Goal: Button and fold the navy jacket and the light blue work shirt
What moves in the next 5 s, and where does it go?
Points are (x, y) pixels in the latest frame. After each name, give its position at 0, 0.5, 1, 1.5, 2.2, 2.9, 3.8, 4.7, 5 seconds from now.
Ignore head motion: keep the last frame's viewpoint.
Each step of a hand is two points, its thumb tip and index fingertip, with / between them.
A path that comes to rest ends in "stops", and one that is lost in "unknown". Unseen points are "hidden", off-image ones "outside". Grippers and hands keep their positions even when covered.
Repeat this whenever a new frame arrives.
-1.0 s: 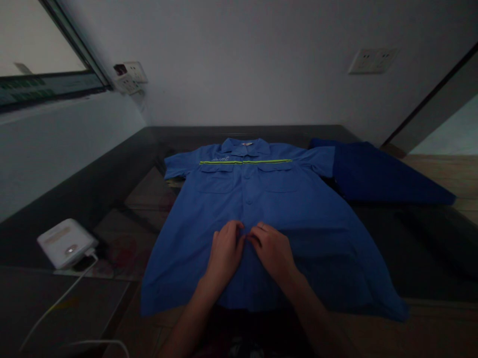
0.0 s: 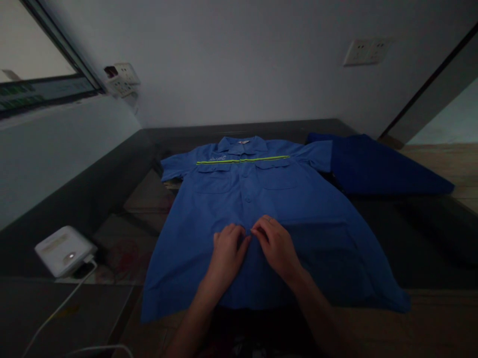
left hand: (248, 236)/(247, 241) (248, 236)/(249, 241) (247, 234)/(252, 232) (247, 238)/(252, 238) (255, 239)/(255, 238) (255, 230)/(250, 237) (254, 226)/(249, 234) (253, 233)/(249, 236) (256, 237)/(248, 235)
right hand: (255, 228)/(254, 236) (257, 226)/(255, 233) (257, 229)/(253, 235) (259, 239)/(253, 239) (259, 236)/(257, 239) (257, 236)/(257, 234) (255, 236)/(255, 232) (260, 235)/(254, 232) (271, 255)/(263, 255)

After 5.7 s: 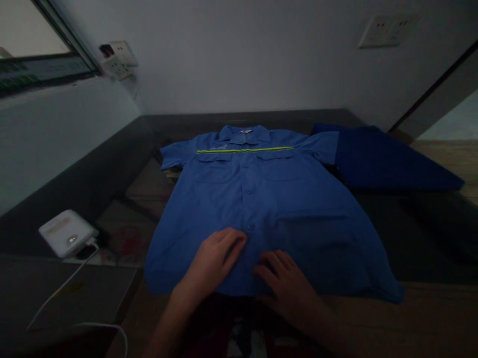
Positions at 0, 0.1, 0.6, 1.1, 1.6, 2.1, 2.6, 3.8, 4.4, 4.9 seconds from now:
left hand: (243, 242)/(246, 243) (245, 256)/(248, 258) (253, 288)/(252, 278) (253, 287)/(248, 284) (252, 271)/(248, 277) (251, 268)/(251, 280) (252, 266)/(250, 277) (250, 257)/(251, 265) stops
right hand: (257, 295)/(252, 274) (259, 290)/(254, 279) (274, 264)/(270, 266) (278, 255)/(275, 262) (265, 266)/(260, 264) (266, 266)/(261, 264) (267, 260)/(260, 262) (267, 256)/(255, 254) (262, 256)/(255, 257) (260, 260)/(258, 258)

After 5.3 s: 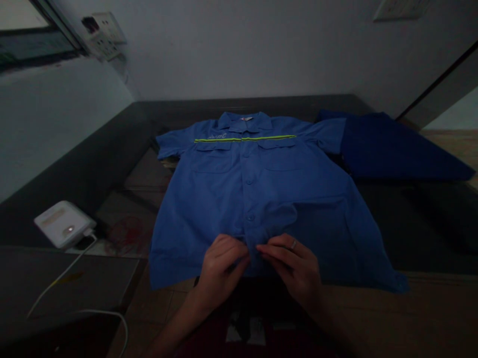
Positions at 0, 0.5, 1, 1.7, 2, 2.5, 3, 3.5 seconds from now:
left hand: (249, 253)/(252, 260) (249, 253)/(253, 261) (245, 250)/(249, 263) (248, 246)/(248, 258) (251, 251)/(249, 258) (249, 250)/(245, 260) (247, 244)/(247, 249) (240, 254)/(243, 252)
right hand: (265, 254)/(255, 247) (261, 255)/(256, 253) (257, 249)/(255, 251) (259, 250)/(256, 252) (260, 247)/(261, 252) (261, 242)/(264, 249) (267, 243)/(263, 243) (261, 249)/(260, 254)

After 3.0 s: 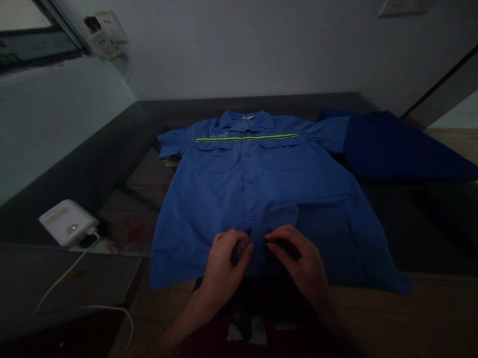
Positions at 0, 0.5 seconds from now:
left hand: (248, 244)/(248, 249) (242, 253)/(244, 252)
right hand: (269, 242)/(265, 242) (263, 249)/(261, 253)

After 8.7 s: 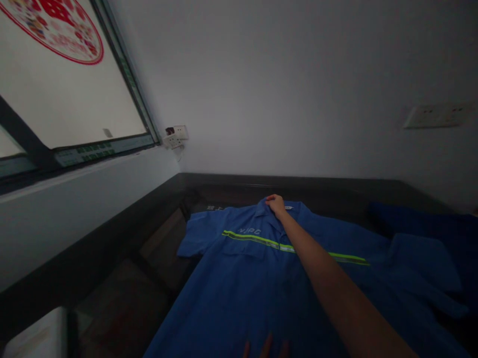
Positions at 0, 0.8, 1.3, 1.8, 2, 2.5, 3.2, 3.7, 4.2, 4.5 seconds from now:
right hand: (266, 202)/(266, 199) (262, 213)/(261, 206) (257, 219)/(256, 213) (255, 221)/(255, 215) (255, 222)/(256, 216) (255, 222)/(256, 215) (255, 223)/(255, 216) (255, 223)/(255, 216) (255, 222)/(255, 215) (269, 209)/(267, 206)

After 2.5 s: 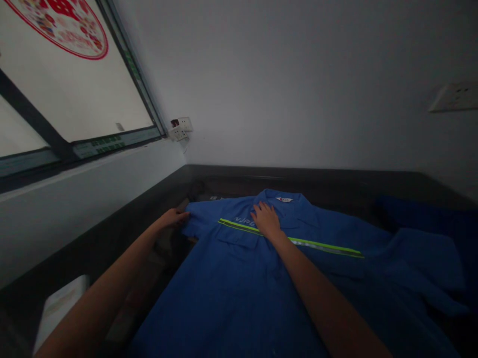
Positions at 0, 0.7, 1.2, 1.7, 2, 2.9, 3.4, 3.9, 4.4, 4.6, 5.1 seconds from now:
light blue work shirt: (273, 283) (273, 286) (277, 280) (277, 280) (277, 280) (279, 302) (290, 295) (284, 291) (289, 316) (289, 316) (271, 305)
left hand: (191, 214)/(186, 218) (187, 221)/(186, 218) (223, 206)/(228, 199) (225, 207)/(226, 197) (224, 207)/(226, 198) (329, 226)/(334, 217) (366, 235)/(364, 224) (365, 233)/(362, 221) (366, 227)/(364, 218) (381, 233)/(387, 229) unknown
right hand: (253, 213)/(254, 206) (253, 213)/(254, 207) (252, 213)/(254, 207) (252, 212)/(253, 205) (264, 200)/(263, 197) (452, 295)/(459, 286) outside outside unknown

